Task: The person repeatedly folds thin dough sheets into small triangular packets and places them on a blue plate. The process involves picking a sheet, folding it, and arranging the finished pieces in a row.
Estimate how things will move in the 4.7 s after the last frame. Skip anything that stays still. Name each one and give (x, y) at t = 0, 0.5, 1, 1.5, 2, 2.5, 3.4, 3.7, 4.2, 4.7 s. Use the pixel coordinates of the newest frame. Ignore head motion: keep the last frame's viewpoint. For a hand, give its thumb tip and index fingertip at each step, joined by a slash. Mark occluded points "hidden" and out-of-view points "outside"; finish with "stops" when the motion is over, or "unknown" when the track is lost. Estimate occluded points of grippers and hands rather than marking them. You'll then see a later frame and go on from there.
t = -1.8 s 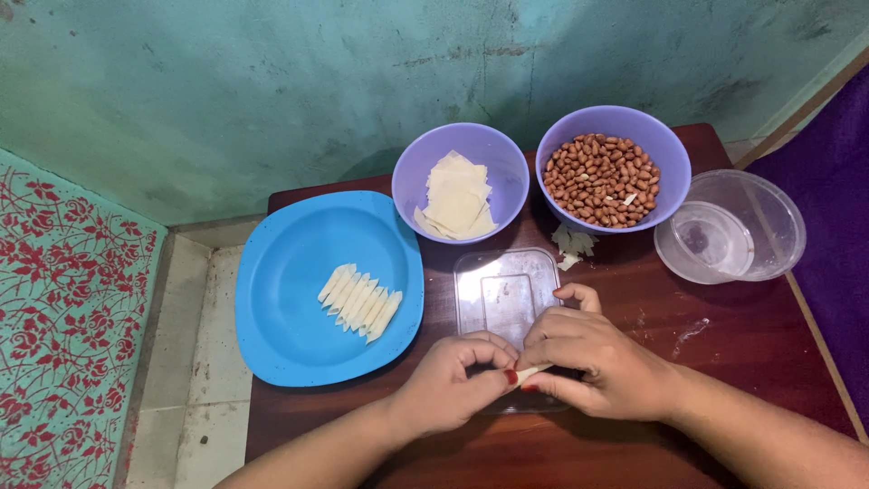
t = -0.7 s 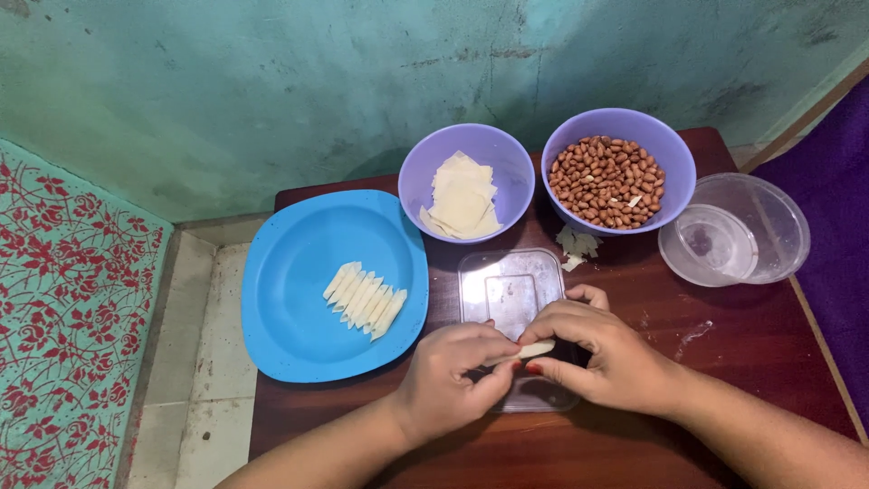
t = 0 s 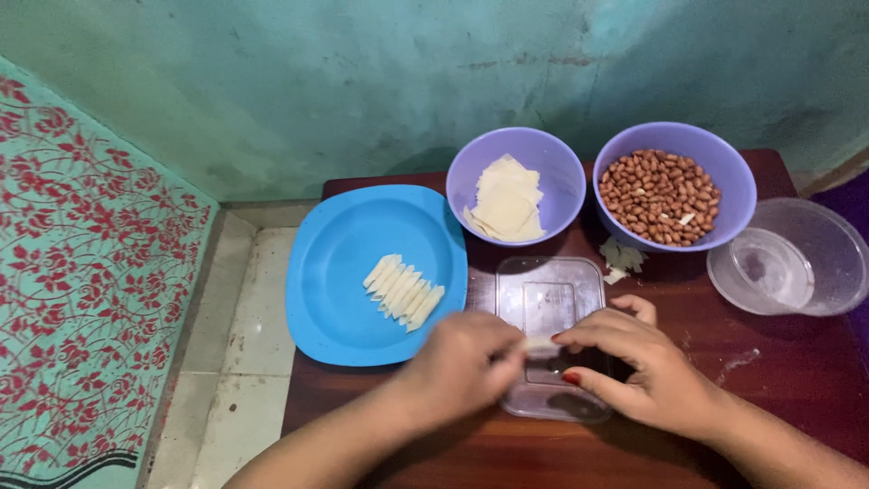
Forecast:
rolled dough stick: (536, 345) (350, 241) (365, 257) (372, 261) (373, 261) (374, 260) (373, 260) (373, 260) stops
thin dough sheet: (506, 197) (506, 197) (506, 197) (506, 197) (506, 197) (506, 197) (506, 197) (506, 197) (506, 197) (527, 183)
left hand: (519, 350)/(526, 348) (345, 253)/(345, 255) (357, 265)/(358, 267) (361, 265)/(366, 270) (359, 264)/(367, 271) (359, 263)/(365, 269) (359, 261)/(366, 271) (361, 260)/(364, 270) (405, 239)/(408, 226) (523, 200)/(525, 202)
right hand: (569, 376)/(557, 347) (581, 351)/(575, 329) (578, 354)/(572, 341) (572, 358)/(571, 347) (572, 360)/(569, 347) (572, 357)/(570, 349) (572, 356)/(570, 350) (572, 355)/(569, 349) (571, 355)/(600, 361) (576, 353)/(585, 356)

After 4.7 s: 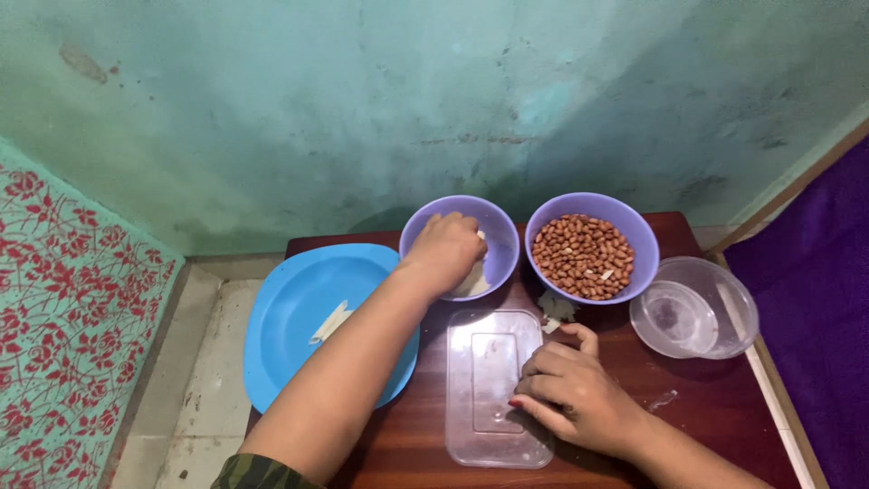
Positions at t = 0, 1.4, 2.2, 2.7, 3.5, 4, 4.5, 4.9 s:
thin dough sheet: (477, 240) (496, 399) (493, 393) (496, 409) (504, 415) (503, 412) (502, 413) (500, 400)
left hand: (473, 256)/(475, 258) (483, 391)/(491, 369) (477, 401)/(477, 383) (471, 382)/(457, 392) (518, 452)/(491, 437) (509, 447)/(487, 431) (506, 447)/(488, 430) (479, 418)/(495, 397)
right hand: (512, 400)/(521, 403) (509, 392)/(494, 361) (508, 388)/(508, 387) (499, 394)/(504, 388) (513, 376)/(514, 376) (510, 392)/(529, 393) (516, 380)/(529, 382) (588, 358)/(558, 321)

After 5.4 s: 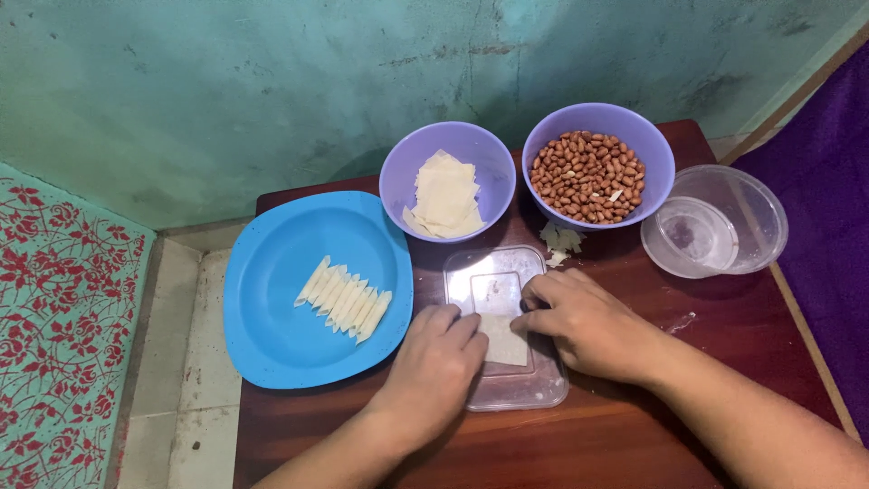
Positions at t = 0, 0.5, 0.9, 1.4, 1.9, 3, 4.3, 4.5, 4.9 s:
left hand: (469, 346)/(476, 349) (477, 356)/(477, 366) (483, 366)/(487, 369) (492, 356)/(492, 349) (512, 382)/(499, 350) (507, 370)/(494, 361) (498, 366)/(491, 370) (494, 365)/(489, 366) (494, 357)/(489, 365)
right hand: (548, 330)/(512, 328) (566, 310)/(543, 294) (631, 172)/(594, 161) (595, 180)/(562, 163) (583, 190)/(570, 193) (509, 356)/(507, 349) stops

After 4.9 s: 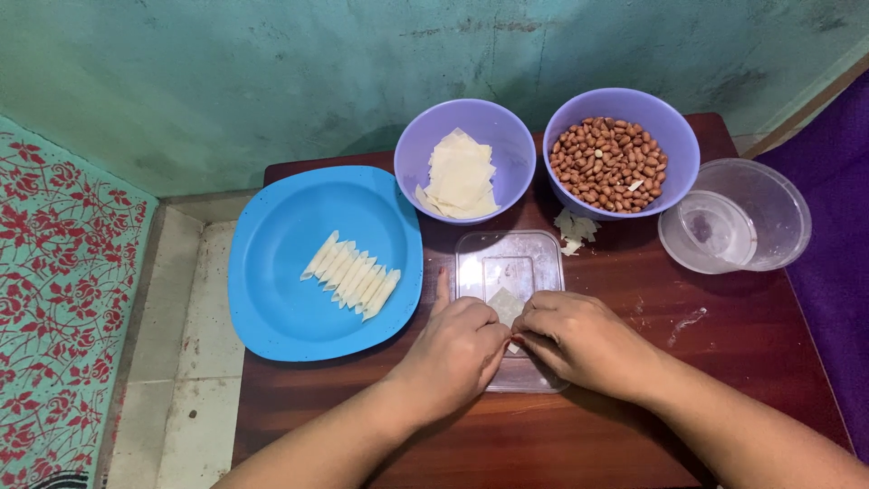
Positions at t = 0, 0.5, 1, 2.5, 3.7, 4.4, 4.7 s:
right hand: (515, 339)/(519, 337) (520, 354)/(523, 346) (533, 346)/(529, 341) (526, 338)/(529, 343) stops

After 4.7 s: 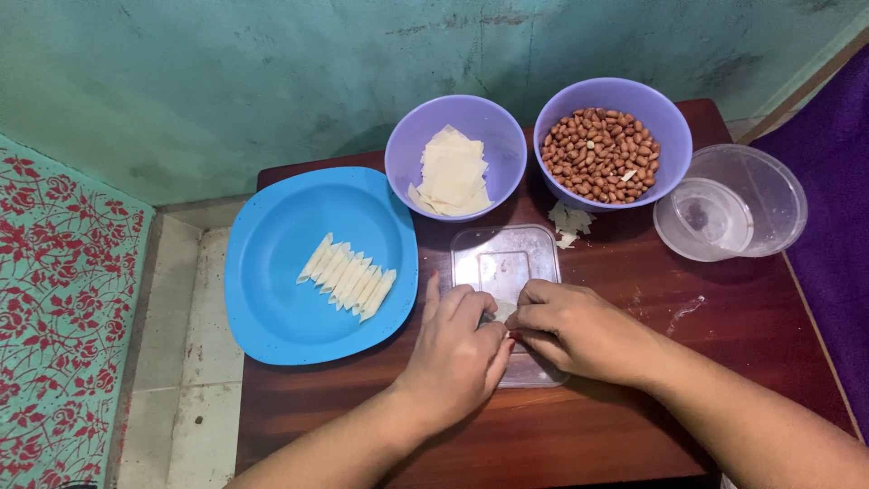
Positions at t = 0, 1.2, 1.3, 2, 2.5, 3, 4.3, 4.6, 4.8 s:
left hand: (507, 341)/(495, 338) (501, 339)/(492, 337) (500, 336)/(493, 336) (502, 336)/(491, 334) (502, 335)/(493, 331) (502, 333)/(491, 332) (499, 336)/(490, 330) (498, 333)/(489, 330) (503, 325)/(501, 317)
right hand: (521, 338)/(517, 334) (516, 339)/(514, 332) (516, 337)/(511, 329) (514, 334)/(516, 326) (514, 332)/(512, 324) (515, 333)/(510, 324) (509, 336)/(521, 331) (511, 341)/(514, 331) (518, 322)/(514, 311)

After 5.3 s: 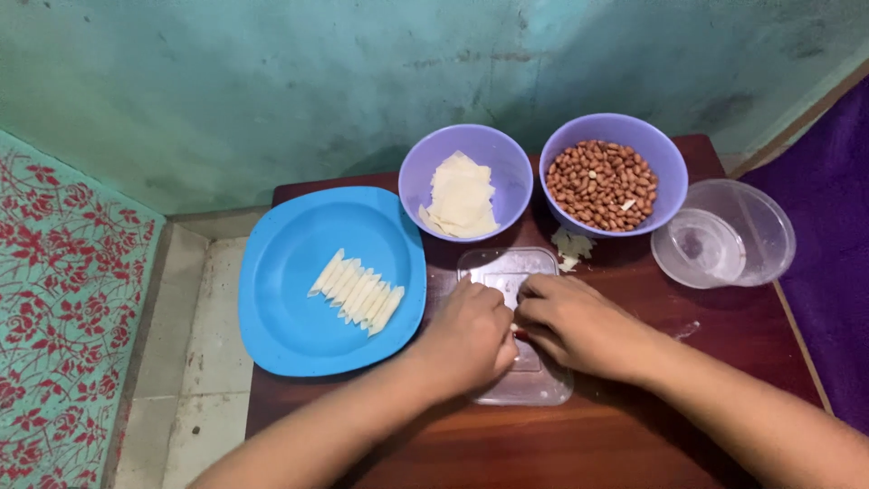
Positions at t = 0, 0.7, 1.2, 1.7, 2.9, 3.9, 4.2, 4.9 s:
thin dough sheet: (515, 326) (506, 281) (509, 296) (522, 311) (517, 329) (511, 307) (525, 349) (523, 342)
left hand: (510, 334)/(501, 329) (506, 297)/(497, 300) (508, 310)/(494, 303) (510, 324)/(500, 320) (512, 333)/(498, 339) (506, 314)/(505, 305) (519, 358)/(507, 357) (515, 349)/(502, 350)
right hand: (529, 332)/(524, 326) (521, 288)/(510, 277) (521, 419)/(499, 294) (538, 328)/(526, 266) (522, 339)/(524, 330) (519, 313)/(524, 310) (531, 360)/(534, 352) (527, 354)/(526, 338)

